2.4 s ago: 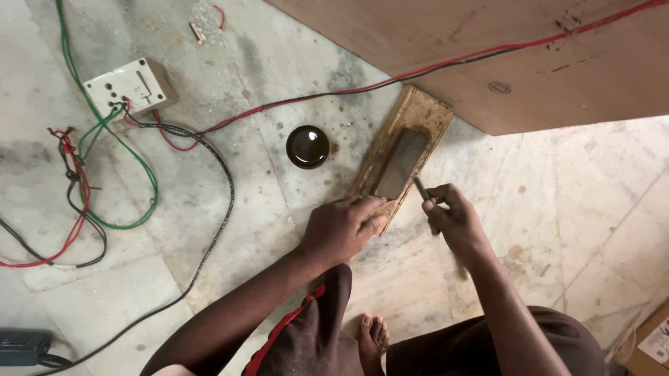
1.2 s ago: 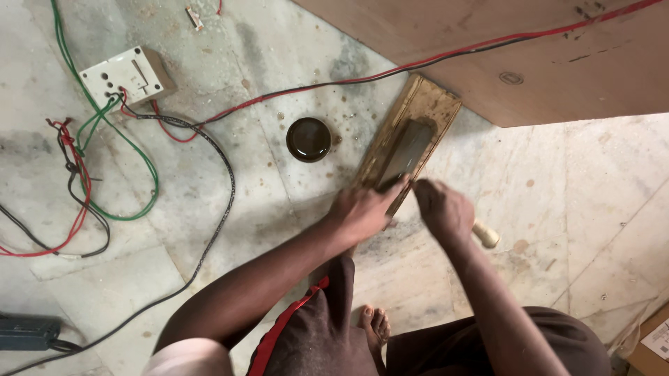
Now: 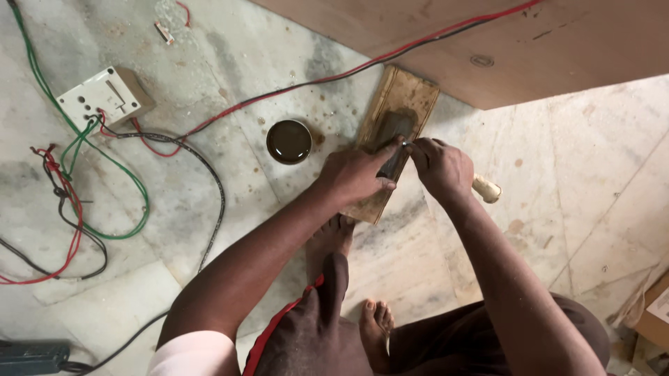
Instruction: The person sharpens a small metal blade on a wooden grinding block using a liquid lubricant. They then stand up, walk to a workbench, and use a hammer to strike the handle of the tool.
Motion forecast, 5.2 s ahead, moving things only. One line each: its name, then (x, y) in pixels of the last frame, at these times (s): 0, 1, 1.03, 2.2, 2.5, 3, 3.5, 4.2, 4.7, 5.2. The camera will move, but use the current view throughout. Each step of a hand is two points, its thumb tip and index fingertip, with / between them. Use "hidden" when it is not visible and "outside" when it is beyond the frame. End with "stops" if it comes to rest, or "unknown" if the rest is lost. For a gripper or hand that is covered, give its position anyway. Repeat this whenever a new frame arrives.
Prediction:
metal chisel with pale handle: (452, 169) (453, 181) (447, 189) (457, 166) (446, 184) (456, 173) (458, 176) (452, 183) (457, 178) (450, 192)
left hand: (390, 190)/(397, 140) (384, 206)/(393, 155) (385, 212)/(397, 158) (391, 187)/(403, 137) (380, 204)/(393, 157) (390, 191)/(403, 140) (393, 191)/(407, 140) (391, 200)/(399, 148) (398, 196)/(405, 144) (387, 214)/(397, 163)
right hand: (412, 147)/(414, 147) (412, 159)/(414, 166) (409, 166)/(410, 172) (415, 147)/(417, 147) (407, 164)/(411, 168) (413, 150)/(415, 154) (415, 152)/(414, 155) (413, 161)/(416, 165) (417, 152)/(420, 156) (408, 171)/(412, 177)

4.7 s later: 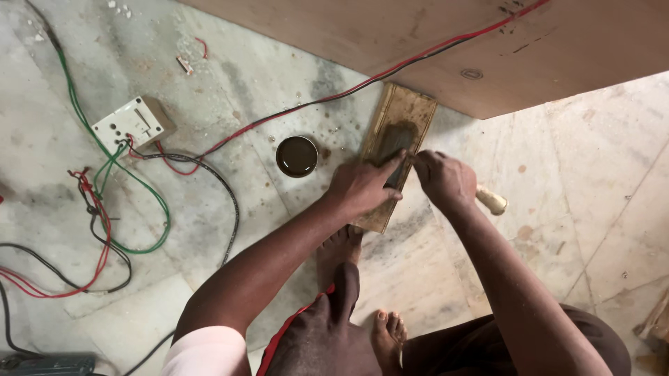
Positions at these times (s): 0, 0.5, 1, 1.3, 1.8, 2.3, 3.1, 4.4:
metal chisel with pale handle: (455, 181) (449, 194) (440, 210) (453, 187) (440, 216) (448, 202) (474, 159) (450, 214)
left hand: (399, 200)/(403, 151) (389, 218)/(396, 169) (382, 240)/(388, 186) (395, 208)/(399, 160) (386, 234)/(392, 183) (388, 224)/(394, 175) (413, 174)/(402, 139) (387, 227)/(387, 180)
right hand: (415, 158)/(418, 161) (408, 176)/(412, 183) (400, 195)/(403, 195) (411, 172)/(415, 179) (402, 194)/(407, 197) (406, 183)/(412, 187) (462, 123)/(457, 128) (411, 196)/(408, 184)

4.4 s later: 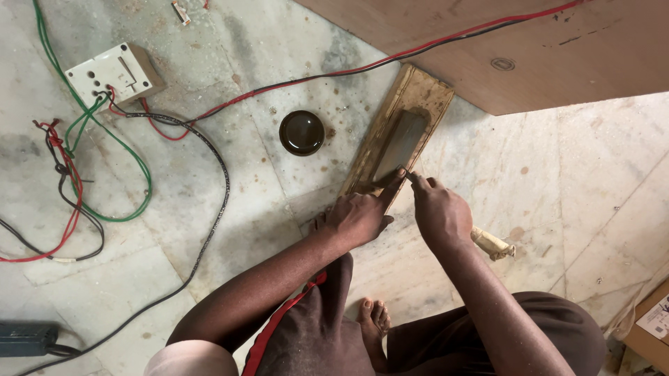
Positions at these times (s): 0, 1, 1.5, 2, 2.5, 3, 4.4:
metal chisel with pale handle: (457, 212) (461, 209) (468, 194) (467, 192) (457, 220) (461, 216) (461, 212)
left hand: (389, 220)/(395, 171) (391, 216)/(389, 183) (390, 201)/(376, 202) (399, 197)/(398, 157) (396, 210)/(404, 160) (397, 207)/(398, 161) (397, 205)/(407, 163)
right hand: (419, 190)/(416, 177) (426, 186)/(420, 170) (431, 173)/(425, 156) (428, 175)/(424, 153) (421, 196)/(418, 171) (419, 193)/(414, 170) (422, 191)/(421, 171)

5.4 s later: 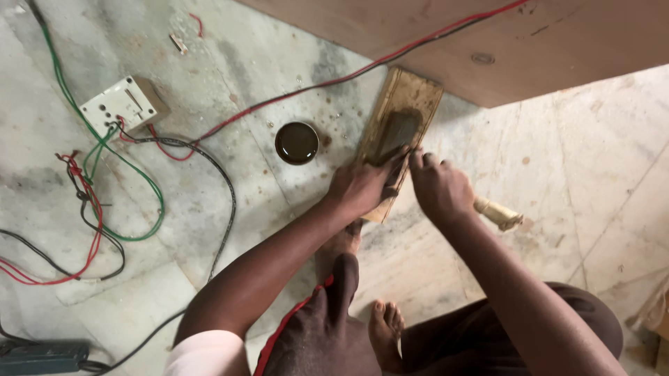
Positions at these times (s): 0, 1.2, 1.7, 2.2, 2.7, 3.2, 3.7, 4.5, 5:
metal chisel with pale handle: (463, 189) (445, 243) (436, 207) (443, 202) (451, 189) (450, 200) (448, 207) (454, 203) (439, 234)
left hand: (394, 195)/(398, 157) (371, 247)/(382, 204) (389, 227)/(395, 186) (376, 210)/(394, 169) (392, 199)/(400, 162) (390, 201)/(398, 166) (386, 209)/(398, 171) (394, 214)/(403, 173) (379, 258)/(374, 223)
right hand: (424, 177)/(419, 157) (408, 222)/(400, 208) (409, 185)/(415, 182) (408, 180)/(414, 177) (414, 167)/(419, 166) (410, 173)/(415, 174) (408, 179)/(414, 179) (414, 174)/(420, 173) (395, 214)/(397, 207)

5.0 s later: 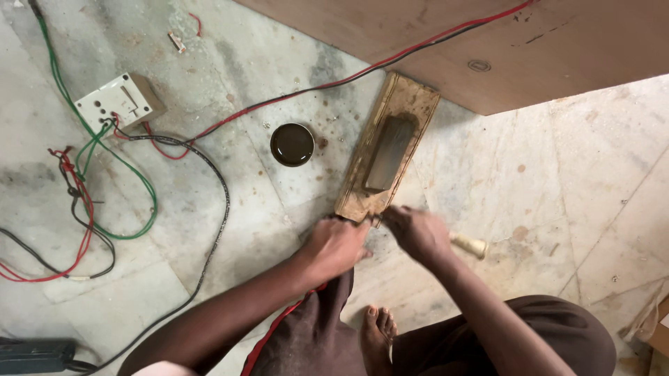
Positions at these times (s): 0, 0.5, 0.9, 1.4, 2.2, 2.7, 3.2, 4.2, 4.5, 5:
metal chisel with pale handle: (431, 232) (423, 211) (450, 209) (446, 217) (448, 217) (458, 205) (448, 218) (464, 193) (459, 191) (463, 185)
left hand: (370, 255)/(366, 220) (380, 228)/(384, 189) (382, 221)/(383, 179) (384, 229)/(383, 182) (379, 228)/(381, 185) (388, 217)/(375, 203) (383, 223)/(367, 223) (394, 196)/(389, 176) (394, 199)/(396, 157) (390, 186)/(395, 148)
right hand: (387, 211)/(389, 205) (398, 188)/(400, 183) (405, 187)/(404, 180) (406, 192)/(399, 180) (405, 195)/(400, 178) (407, 176)/(404, 168) (410, 188)/(400, 170) (420, 169)/(412, 157) (417, 166)/(409, 154) (423, 165)/(410, 147)

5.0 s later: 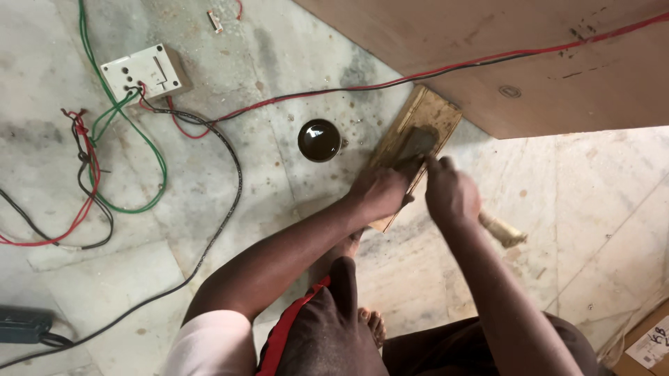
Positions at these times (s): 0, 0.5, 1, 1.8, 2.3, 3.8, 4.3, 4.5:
metal chisel with pale handle: (474, 205) (463, 220) (413, 181) (365, 141) (379, 154) (396, 168) (393, 169) (395, 174)
left hand: (403, 198)/(412, 163) (393, 210)/(403, 180) (317, 149)/(315, 152) (283, 148)/(280, 146) (310, 160)/(303, 150) (327, 160)/(319, 154) (304, 134)/(304, 137) (320, 146)/(319, 144)
right hand: (437, 181)/(426, 163) (424, 188)/(416, 173) (367, 167)/(358, 152) (329, 152)/(326, 146) (342, 151)/(340, 148) (352, 164)/(349, 154) stops

